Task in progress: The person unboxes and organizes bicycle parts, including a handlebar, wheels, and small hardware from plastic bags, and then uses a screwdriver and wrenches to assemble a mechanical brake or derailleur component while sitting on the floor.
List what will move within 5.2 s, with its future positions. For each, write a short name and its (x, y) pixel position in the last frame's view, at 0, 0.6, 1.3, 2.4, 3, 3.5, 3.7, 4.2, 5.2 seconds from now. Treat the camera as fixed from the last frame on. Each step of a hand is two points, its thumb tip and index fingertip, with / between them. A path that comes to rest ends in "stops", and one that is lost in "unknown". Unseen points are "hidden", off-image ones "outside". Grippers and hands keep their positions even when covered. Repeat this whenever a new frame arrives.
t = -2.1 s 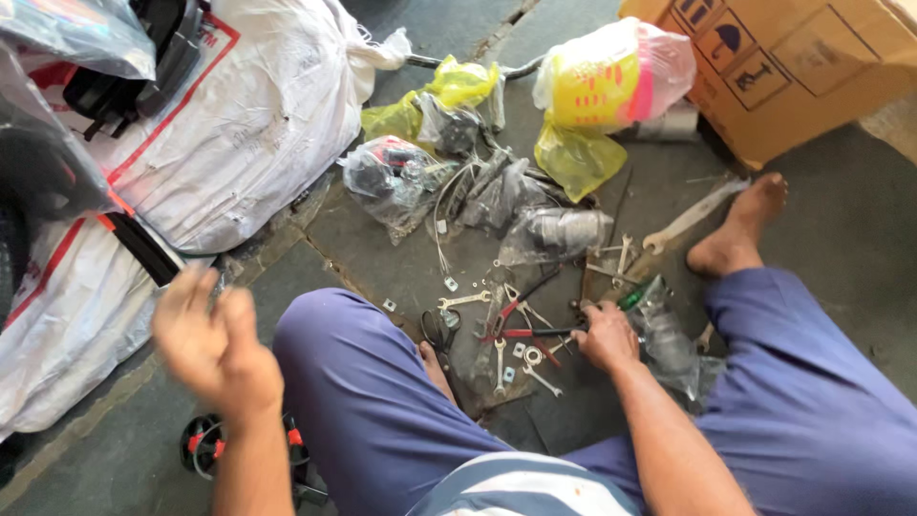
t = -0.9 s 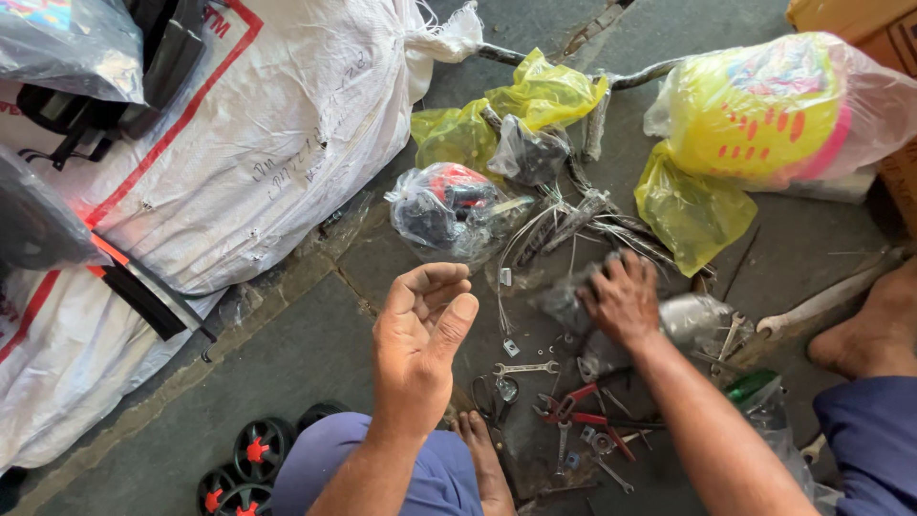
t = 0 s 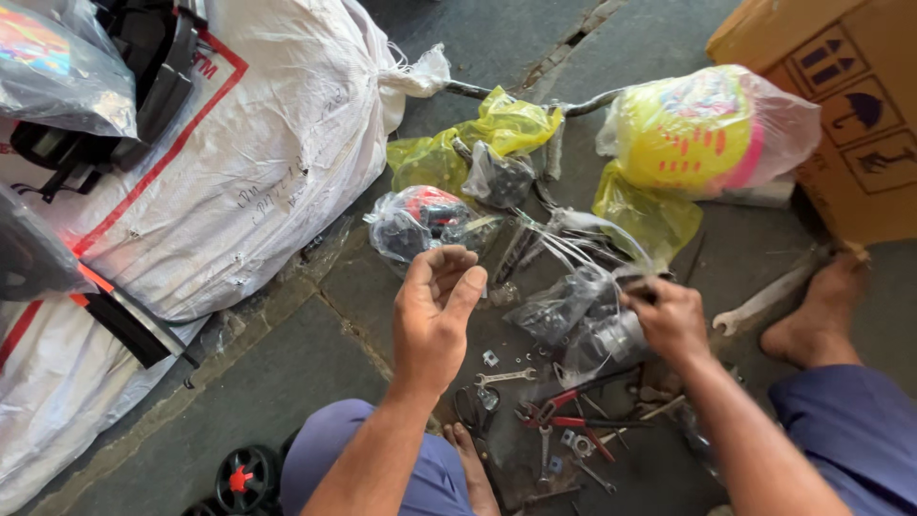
white plastic string bundle: (590, 244) (724, 329) (593, 343) (531, 265) (281, 270) (336, 291) (333, 290) (328, 285) (317, 293)
yellow plastic parts bag: (645, 215) (645, 215) (645, 215) (658, 208) (552, 284) (521, 407) stops
yellow plastic parts bag: (513, 122) (513, 122) (513, 122) (513, 122) (513, 122) (513, 122) (499, 130) (553, 277) (510, 381)
yellow plastic parts bag: (427, 159) (427, 159) (427, 159) (427, 159) (427, 159) (427, 159) (427, 159) (427, 159) (456, 170)
small clear bag of black parts: (499, 176) (499, 176) (499, 176) (499, 176) (499, 176) (499, 176) (479, 185) (556, 344) hidden
left hand: (476, 274)/(466, 257) (665, 314)/(671, 320) (562, 251)/(572, 273) (527, 257)/(532, 289) (281, 254)/(288, 269) (351, 312)/(342, 312) (350, 306)/(342, 309) (349, 300)/(339, 304) (341, 303)/(332, 307)
right hand: (623, 296)/(624, 291) (791, 333)/(786, 329) (567, 347)/(551, 342) (609, 262)/(642, 205) (582, 328)/(577, 322) (518, 244)/(509, 198) (488, 210)/(474, 149) (599, 360)/(587, 336) (467, 194)/(473, 193)

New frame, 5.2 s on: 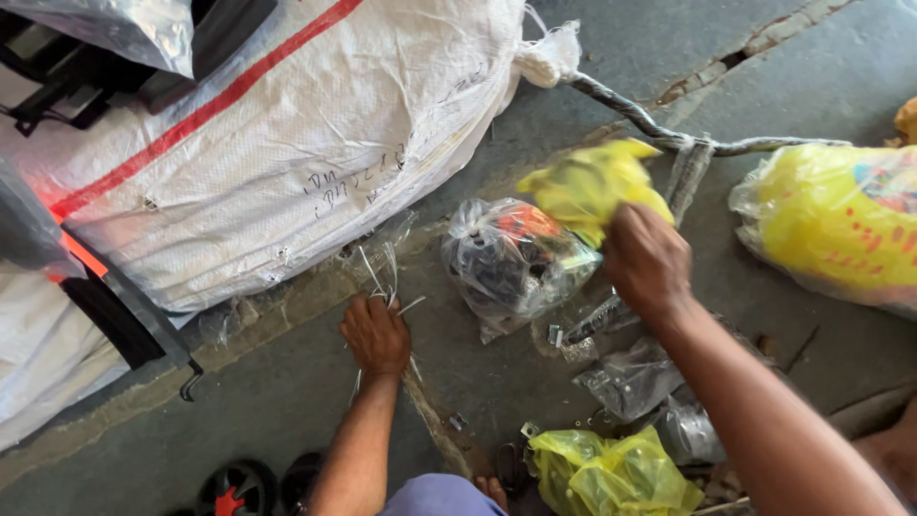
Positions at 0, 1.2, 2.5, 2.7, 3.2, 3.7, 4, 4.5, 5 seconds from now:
white plastic string bundle: (384, 292) (362, 278) outside outside outside outside outside outside outside
yellow plastic parts bag: (595, 189) (648, 497) (677, 515) stops
plastic-wrapped gray bottle: outside outside (790, 472) (720, 443) (611, 308) stops
left hand: (395, 299)/(383, 301) (382, 290)/(363, 293) outside/(346, 514) outside outside outside outside outside outside
right hand: (611, 227)/(621, 230) (593, 505)/(602, 455) (724, 470)/(781, 426) (744, 422)/(773, 403) (744, 413)/(705, 388) (615, 493)/(620, 482) outside/(655, 506) outside outside

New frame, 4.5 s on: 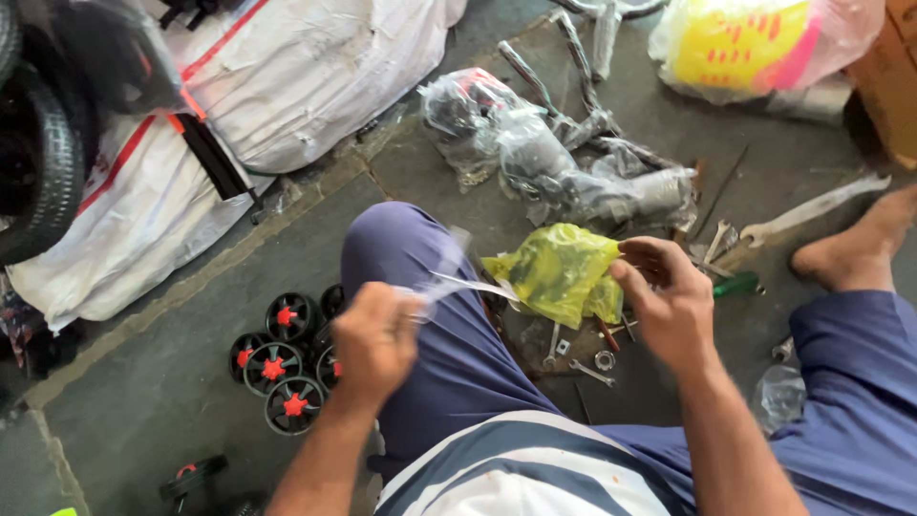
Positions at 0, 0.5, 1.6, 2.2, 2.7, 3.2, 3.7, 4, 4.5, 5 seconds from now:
white plastic string bundle: (426, 297) (530, 308) (486, 290) hidden hidden (244, 271) (303, 332) hidden hidden hidden
translucent white plastic bag: hidden hidden (339, 439) (402, 443) (373, 447) (310, 276) (381, 345) (378, 335) (375, 315) (352, 344)
left hand: (413, 300)/(405, 308) (508, 272)/(528, 269) (466, 278)/(480, 278) (392, 457)/(358, 447) (361, 409)/(349, 414) (253, 243)/(263, 251) (293, 312)/(298, 303) (423, 361)/(416, 346) (405, 342)/(400, 315) (373, 335)/(366, 303)
right hand: (614, 266)/(626, 243) (522, 344)/(535, 277) (517, 329)/(511, 296) (557, 328)/(556, 302) (539, 344)/(532, 313) (458, 408)/(442, 315) (416, 323)/(417, 315) (409, 380)/(404, 366) (388, 397)/(387, 372) (378, 425)/(372, 400)

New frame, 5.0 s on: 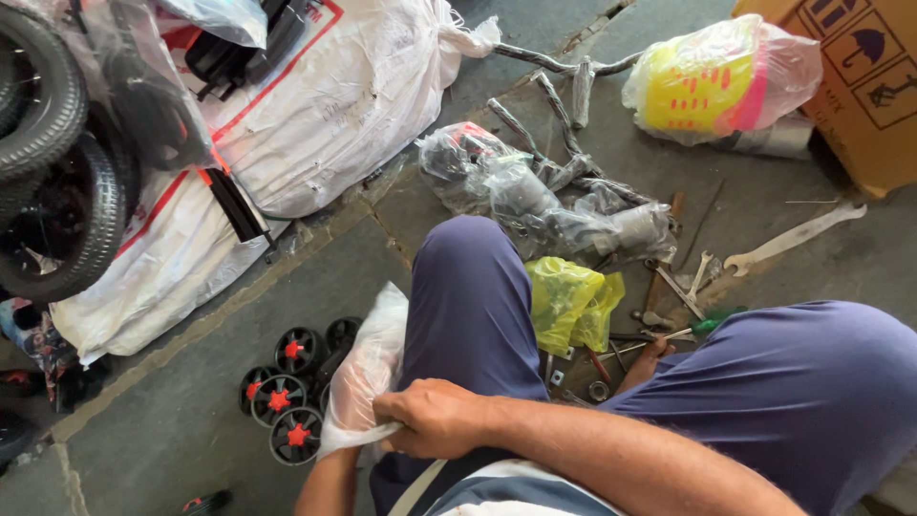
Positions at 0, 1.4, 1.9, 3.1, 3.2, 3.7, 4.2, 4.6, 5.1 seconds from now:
yellow plastic parts bag: (562, 298) (522, 311) (525, 296) (545, 280) (545, 282) (563, 283) (520, 271) (535, 286) (536, 260)
translucent white plastic bag: (365, 373) (328, 415) (337, 452) (338, 438) stops
black brake caliper set: hidden hidden hidden hidden hidden (572, 298) (573, 297) (574, 297) (593, 264)
left hand: (385, 364)/(378, 334) (375, 430)/(375, 404) (364, 459)/(361, 424) (538, 272)/(531, 280) (539, 269)/(531, 278) (546, 278)/(520, 275) (537, 266)/(528, 276) (507, 246)/(508, 235) (485, 240)/(505, 240)
right hand: (390, 449)/(384, 425) (535, 306)/(563, 284) (545, 306)/(543, 280) (534, 302)/(541, 294) (537, 300)/(548, 300) (619, 261)/(630, 261) (531, 312)/(547, 279) (560, 297)/(561, 259) (618, 257)/(596, 244)

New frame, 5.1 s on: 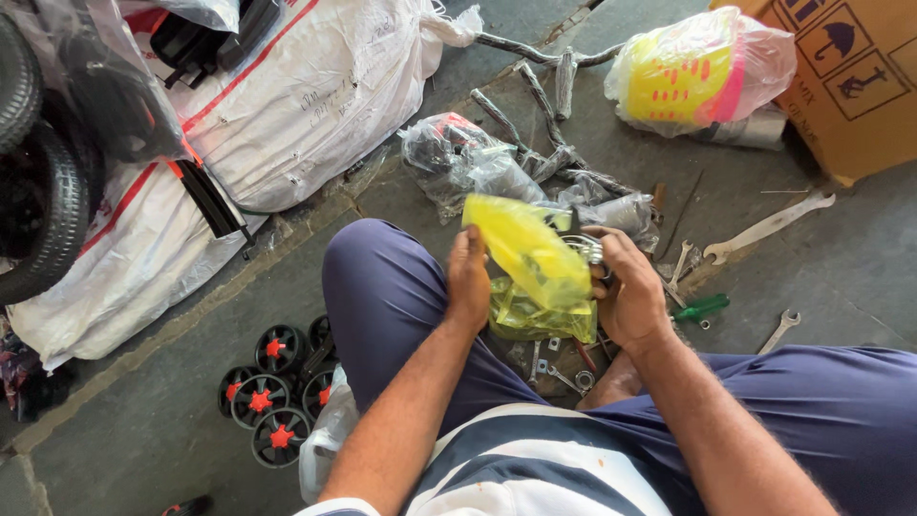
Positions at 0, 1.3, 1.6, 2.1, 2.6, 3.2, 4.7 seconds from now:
yellow plastic parts bag: hidden (564, 291) (558, 282) (549, 246) (560, 278) (493, 261) (486, 244)
yellow plastic parts bag: (527, 249) (493, 296) (503, 300) (520, 327) (517, 328) (517, 334) (477, 275)
black brake caliper set: (585, 252) (690, 269) stops
black brake caliper set: hidden hidden hidden hidden hidden (556, 282) (599, 286)
left hand: (475, 230)/(495, 229) (527, 242)/(509, 244) (560, 292)/(563, 236) (555, 262)/(549, 262) (549, 264)/(540, 256) (535, 254)/(529, 251) (470, 188)/(467, 196)
right hand: (609, 245)/(587, 233) (591, 286)/(602, 281) (565, 291)/(565, 287) (543, 291)/(551, 268) (578, 255)/(583, 263) (571, 286)/(582, 265) (599, 311)/(617, 284)

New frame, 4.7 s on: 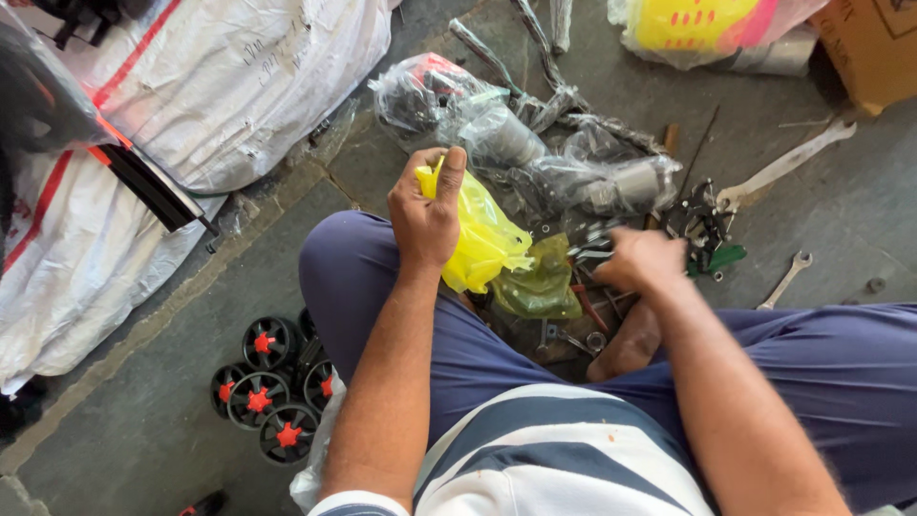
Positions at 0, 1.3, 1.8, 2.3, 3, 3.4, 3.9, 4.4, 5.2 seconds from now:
yellow plastic parts bag: (539, 281) (587, 233) (514, 185) (560, 212) (556, 223) (502, 242) (522, 244) (562, 202) (499, 214)
yellow plastic parts bag: (471, 255) (498, 275) (502, 280) (524, 303) (521, 300) (520, 311) (522, 321) (515, 308) (481, 252)
black brake caliper set: (599, 247) hidden (679, 241) stops
black brake caliper set: hidden hidden hidden hidden (560, 228) (551, 242) (542, 255) (595, 231) (579, 275)
left hand: (459, 154)/(454, 161) (530, 228)/(531, 192) (544, 215)/(534, 207) (549, 228)/(543, 202) (522, 226)/(518, 201) (545, 240)/(550, 217) (535, 243)/(543, 221) (560, 246)/(541, 217) (413, 168)/(417, 181)
right hand: (600, 273)/(618, 243) (605, 240)/(602, 229) (556, 243)/(555, 230) (548, 230)/(564, 238) (614, 213)/(618, 193) (527, 257)/(541, 217) (529, 269)/(530, 250) (569, 224)/(571, 204) (581, 274)/(572, 263)

